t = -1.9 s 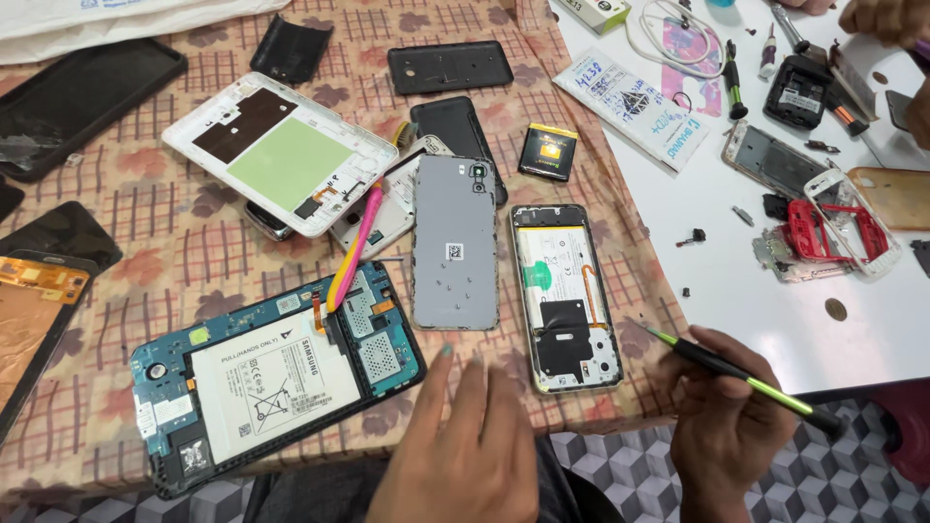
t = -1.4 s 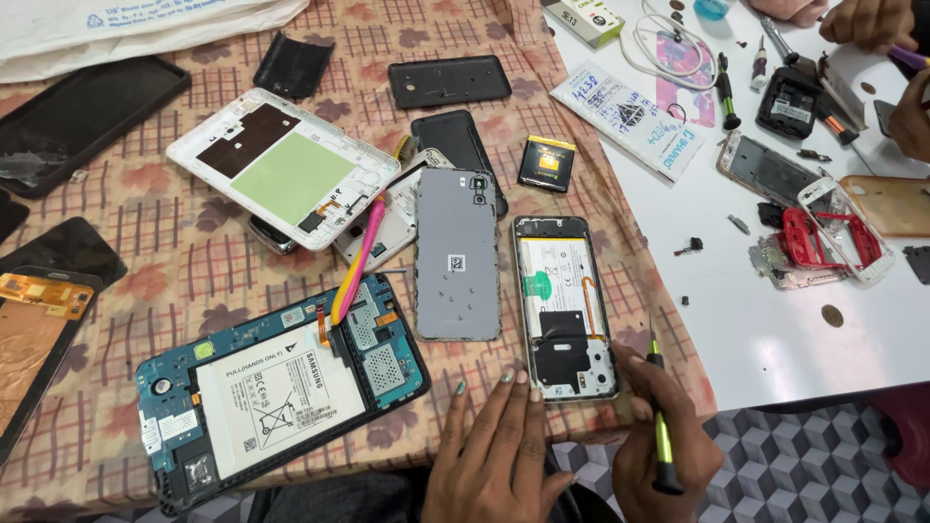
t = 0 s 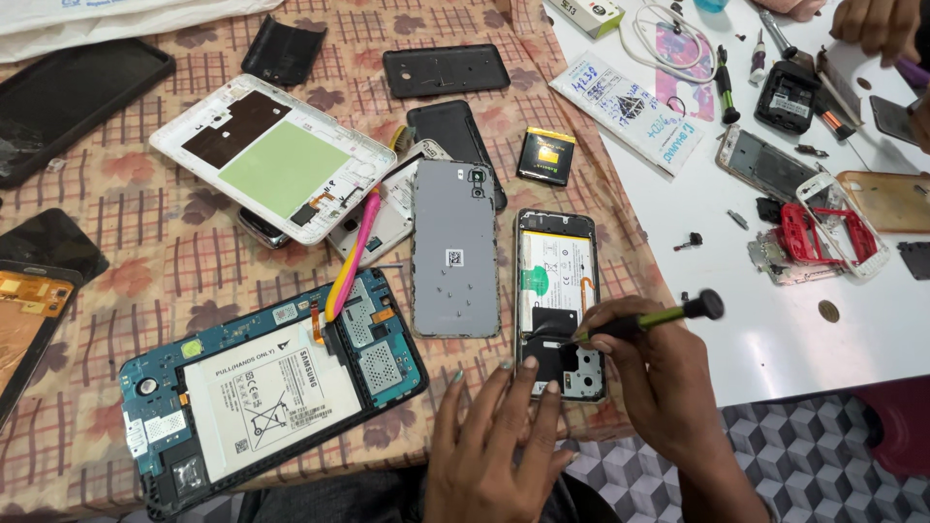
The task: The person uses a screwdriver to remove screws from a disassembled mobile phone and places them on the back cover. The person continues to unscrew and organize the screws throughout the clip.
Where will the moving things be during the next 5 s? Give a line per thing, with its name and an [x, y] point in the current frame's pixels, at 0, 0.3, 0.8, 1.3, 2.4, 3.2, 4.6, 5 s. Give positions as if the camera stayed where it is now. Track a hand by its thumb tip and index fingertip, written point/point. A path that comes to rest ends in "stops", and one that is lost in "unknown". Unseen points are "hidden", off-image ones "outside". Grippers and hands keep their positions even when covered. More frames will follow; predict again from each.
black and green screwdriver: [647, 320] [602, 304] [636, 299] [634, 289] [638, 307] [631, 298] [533, 264] [543, 266]
left hand: [574, 451]/[554, 389] [560, 333]/[580, 269] [626, 310]/[641, 280] [618, 302]/[638, 267] [649, 320]/[638, 285] [639, 312]/[642, 263] [435, 330]/[419, 256] [435, 328]/[415, 248]
right hand: [601, 336]/[595, 319] [587, 337]/[581, 318] [607, 335]/[593, 326] [607, 319]/[601, 294] [590, 325]/[600, 296] [605, 321]/[613, 287] [515, 277]/[508, 251] [527, 280]/[520, 252]

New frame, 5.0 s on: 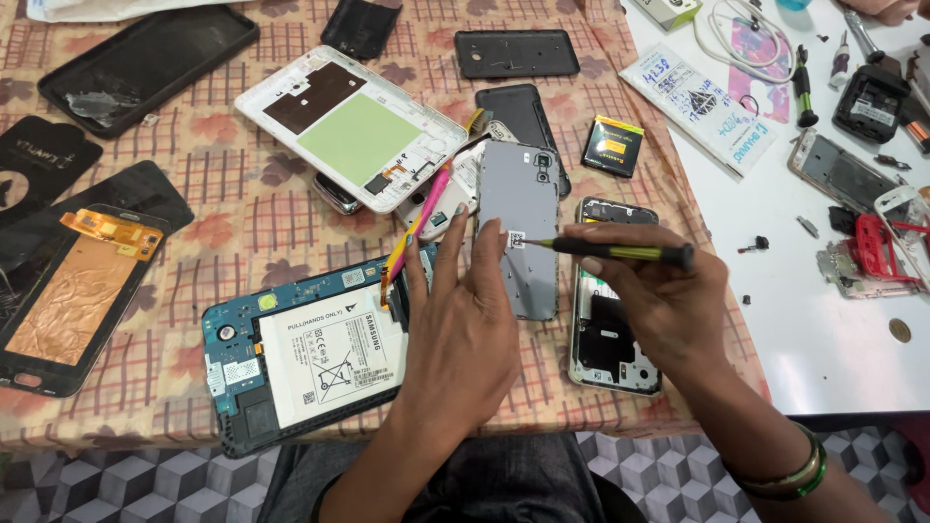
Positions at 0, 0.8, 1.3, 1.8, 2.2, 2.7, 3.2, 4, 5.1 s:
black and green screwdriver: [610, 250] [704, 357] [680, 367] [644, 315] [658, 312] [660, 313] [663, 313] [645, 307] [650, 319]
left hand: [496, 302]/[486, 222] [542, 355]/[542, 331] [538, 354]/[537, 331] [635, 323]/[661, 275] [648, 312]/[671, 281] [663, 328]/[697, 286] [680, 332]/[670, 293] [657, 330]/[656, 286] [652, 334]/[659, 298]
right hand: [592, 263]/[588, 234] [684, 360]/[687, 343] [648, 363]/[640, 352] [629, 345]/[633, 340] [627, 352]/[613, 339] [638, 348]/[621, 322] [629, 343]/[631, 305] [625, 335]/[635, 290] [613, 377]/[617, 311]

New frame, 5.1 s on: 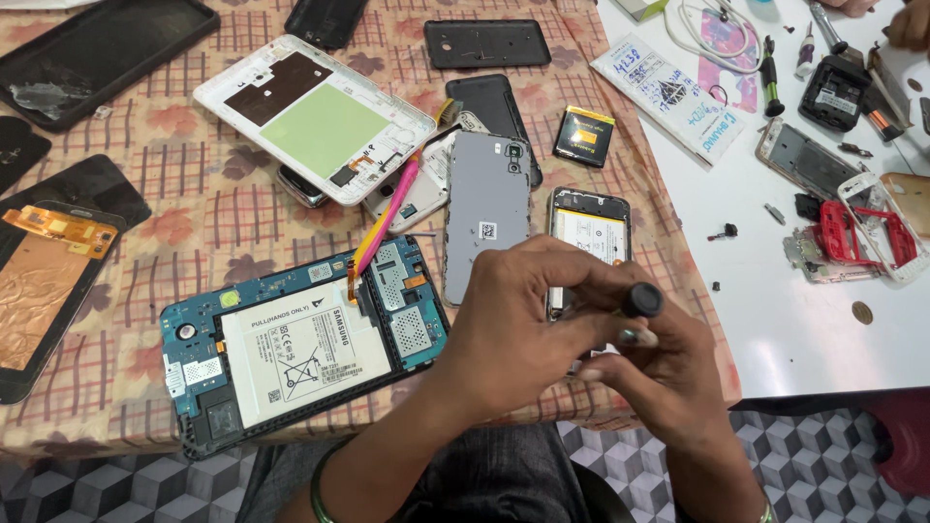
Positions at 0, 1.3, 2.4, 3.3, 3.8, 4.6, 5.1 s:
black and green screwdriver: [623, 312] [635, 295] [664, 403] [659, 324] [558, 263] [555, 264] [554, 269]
left hand: [625, 327]/[631, 291] [538, 290]/[531, 258] [513, 334]/[507, 315] [464, 308]/[463, 279] [470, 324]/[444, 231] [476, 319]/[443, 229] [468, 317]/[440, 238]
right hand: [590, 371]/[592, 304] [621, 317]/[616, 282] [641, 391]/[655, 377] [631, 324]/[647, 305] [538, 274]/[536, 249] [536, 276]/[527, 250] [537, 279]/[527, 255]

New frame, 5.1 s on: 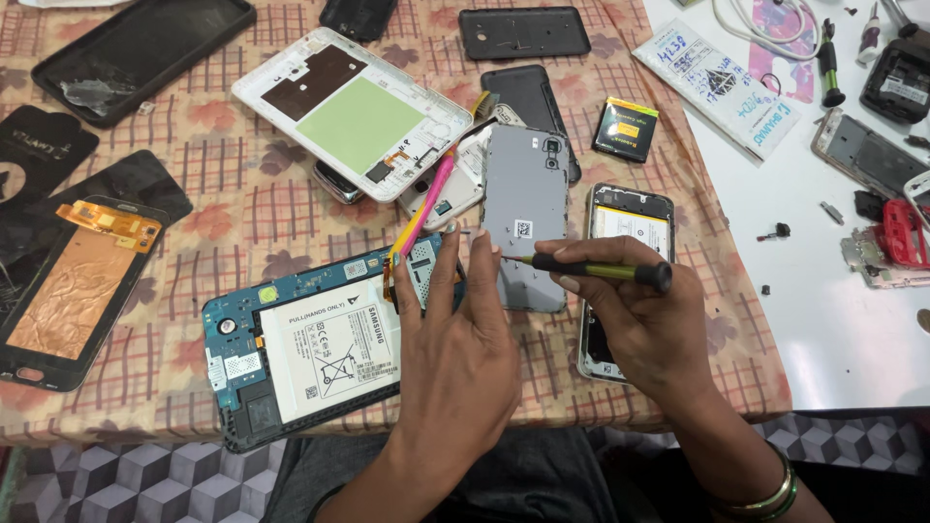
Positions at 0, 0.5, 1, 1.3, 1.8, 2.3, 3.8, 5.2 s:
black and green screwdriver: [590, 269] [590, 279] [717, 288] [699, 304] [642, 279] [658, 268] [682, 285] [682, 278]
left hand: [499, 316]/[473, 236] [498, 322]/[474, 238] [487, 320]/[472, 241] [511, 321]/[503, 285] [618, 294]/[636, 233] [653, 274]/[673, 239] [695, 300]/[690, 256] [686, 300]/[694, 259]
right hand: [571, 278]/[562, 253] [576, 286]/[559, 266] [694, 298]/[700, 269] [675, 316]/[678, 289] [646, 310]/[630, 288] [624, 322]/[616, 290] [636, 319]/[640, 282] [639, 302]/[646, 258]

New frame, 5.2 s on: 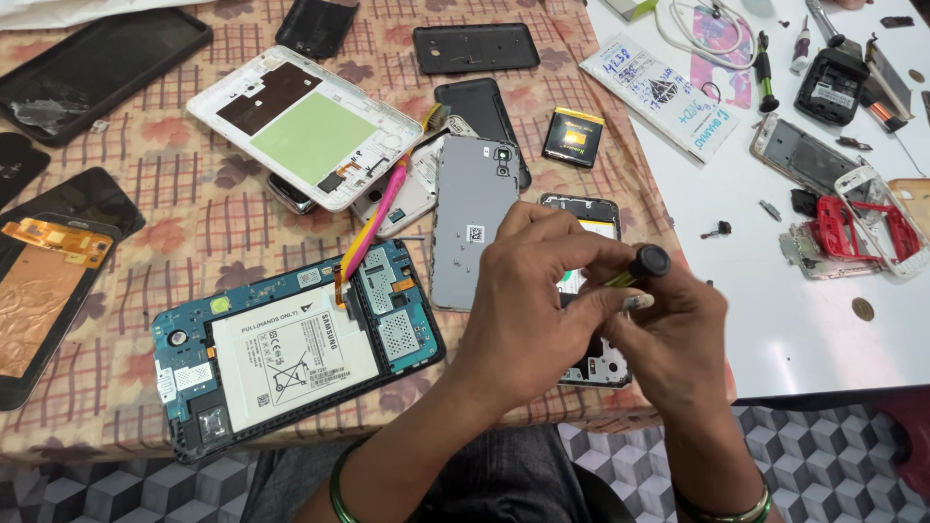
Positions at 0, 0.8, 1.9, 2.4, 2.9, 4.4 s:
black and green screwdriver: [625, 278] [637, 289] [678, 313] [658, 388] [647, 386] [561, 283]
left hand: [625, 298]/[630, 258] [628, 299]/[633, 250] [406, 309]/[386, 269] [452, 326]/[442, 303] [494, 338]/[491, 315] [423, 307]/[428, 229]
right hand: [589, 303]/[594, 260] [605, 311]/[606, 296] [651, 308]/[653, 283] [639, 367]/[640, 347] [627, 370]/[627, 346] [539, 293]/[522, 257]

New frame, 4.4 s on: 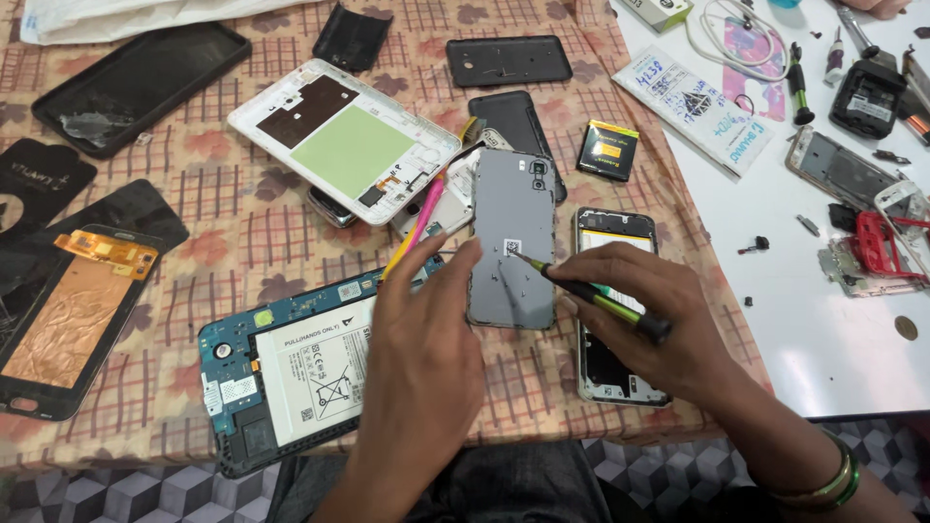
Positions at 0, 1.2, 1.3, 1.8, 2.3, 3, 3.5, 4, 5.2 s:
black and green screwdriver: [596, 296] [583, 279] [582, 278] [601, 270] [801, 336] [801, 387] [799, 426] [793, 423] [676, 345]
left hand: [458, 321]/[465, 244] [493, 320]/[471, 223] [493, 316]/[471, 221] [497, 317]/[473, 221] [497, 314]/[467, 219] [594, 442]/[570, 403] [600, 441]/[568, 390] [592, 432]/[562, 382] [656, 367]/[691, 315]
right hand: [572, 307]/[556, 271] [561, 296]/[549, 259] [557, 294]/[545, 257] [571, 284]/[564, 249] [748, 319]/[763, 302] [766, 379]/[805, 372] [767, 404]/[799, 407] [758, 407]/[794, 399] [655, 383]/[643, 359]

